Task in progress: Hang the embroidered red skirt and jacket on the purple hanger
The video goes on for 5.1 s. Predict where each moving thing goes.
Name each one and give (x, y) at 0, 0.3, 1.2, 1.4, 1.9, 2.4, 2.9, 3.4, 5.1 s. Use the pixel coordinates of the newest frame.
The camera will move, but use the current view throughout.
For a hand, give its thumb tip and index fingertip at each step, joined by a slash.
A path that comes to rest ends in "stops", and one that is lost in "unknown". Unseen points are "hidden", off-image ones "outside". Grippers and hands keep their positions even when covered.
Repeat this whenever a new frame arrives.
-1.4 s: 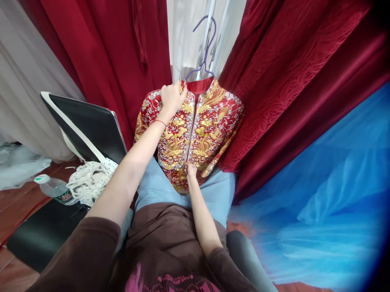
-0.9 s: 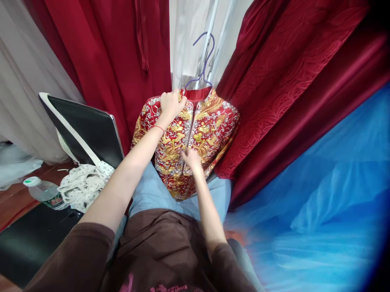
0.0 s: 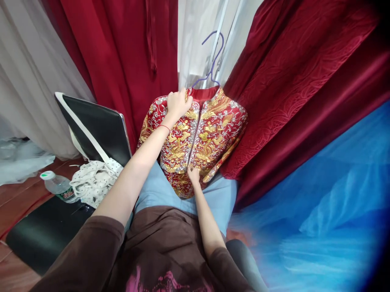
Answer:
embroidered red and gold jacket: (195, 134) (195, 132) (199, 133) (201, 130) (202, 134) (209, 140) (216, 141) (226, 156) (213, 204)
left hand: (190, 95)/(189, 93) (192, 98)/(188, 91) (167, 152)/(161, 146) (177, 142)/(164, 130) (166, 113)/(162, 104) (159, 80)/(150, 83) (174, 94)/(164, 101) (165, 85)/(161, 89) (212, 216)/(204, 209)
right hand: (188, 166)/(187, 171) (187, 166)/(185, 169) (190, 163)/(192, 164) (194, 137)/(205, 133) (208, 107)/(226, 98) (214, 104)/(224, 108) (232, 98)/(232, 110) (256, 116)/(260, 131) (195, 203)/(199, 195)

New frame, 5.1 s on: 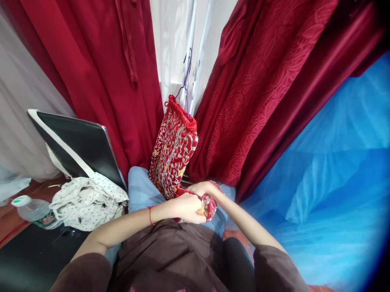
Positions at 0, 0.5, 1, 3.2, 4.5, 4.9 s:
embroidered red and gold jacket: (204, 207) (178, 237) (148, 193) (169, 155) (140, 120) (26, 134)
right hand: (187, 208)/(190, 200) (176, 219)/(172, 206) (189, 161)/(189, 167) (180, 102)/(175, 102) (154, 113)/(152, 113) (98, 122)/(80, 112)

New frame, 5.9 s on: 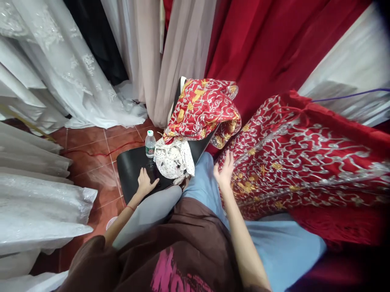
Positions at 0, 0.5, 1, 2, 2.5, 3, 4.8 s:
embroidered red skirt: (299, 158) (299, 158) (299, 158) (299, 158) (299, 158) (299, 158) (325, 181)
left hand: (158, 177)/(147, 167) (154, 183)/(146, 170) (155, 183)/(147, 172) (152, 184)/(147, 172) (151, 174)/(146, 169) (178, 114)/(163, 112) unknown
right hand: (216, 164)/(227, 150) (199, 173)/(202, 165) (194, 175)/(194, 168) (193, 176)/(193, 172) (194, 176)/(193, 172) (223, 137)/(230, 129) (273, 143)/(269, 133)

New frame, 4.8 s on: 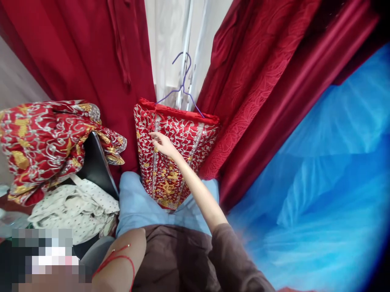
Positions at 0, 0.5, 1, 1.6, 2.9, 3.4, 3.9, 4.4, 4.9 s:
right hand: (152, 140)/(146, 134) (147, 136)/(143, 131) (151, 115)/(151, 120) (166, 127)/(166, 132) (166, 133)/(168, 137) (165, 129)/(159, 128) (151, 117)/(153, 125) (156, 127)/(155, 130) (156, 152)/(154, 156)

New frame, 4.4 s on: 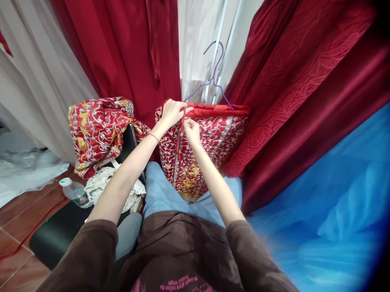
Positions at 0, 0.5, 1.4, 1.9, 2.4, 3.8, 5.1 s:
embroidered red skirt: (198, 150) (201, 149) (195, 149) (196, 149) (199, 149) (189, 178) (189, 171)
left hand: (192, 106)/(185, 114) (190, 106)/(185, 111) (165, 113)/(166, 110) (167, 105)/(164, 103) (161, 106)/(161, 108) (163, 171)/(159, 172) (168, 148)/(170, 143)
right hand: (183, 121)/(182, 125) (180, 147)/(179, 150) (226, 116)/(229, 109) (239, 123)/(237, 118) (247, 120)/(244, 116) (221, 167)/(236, 175) (205, 176)/(206, 172)

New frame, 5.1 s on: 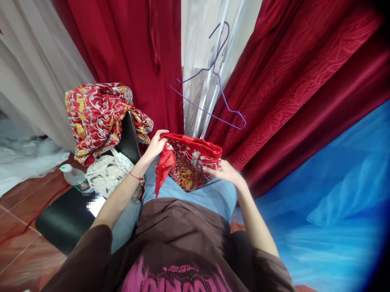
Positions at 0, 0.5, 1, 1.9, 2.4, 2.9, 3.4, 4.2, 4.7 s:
embroidered red skirt: (188, 161) (204, 134) (200, 122) (79, 54) (93, 125) (102, 122) (106, 120) (86, 112) (120, 97)
left hand: (168, 138)/(169, 133) (188, 105)/(187, 96) (170, 88)/(173, 79) unknown

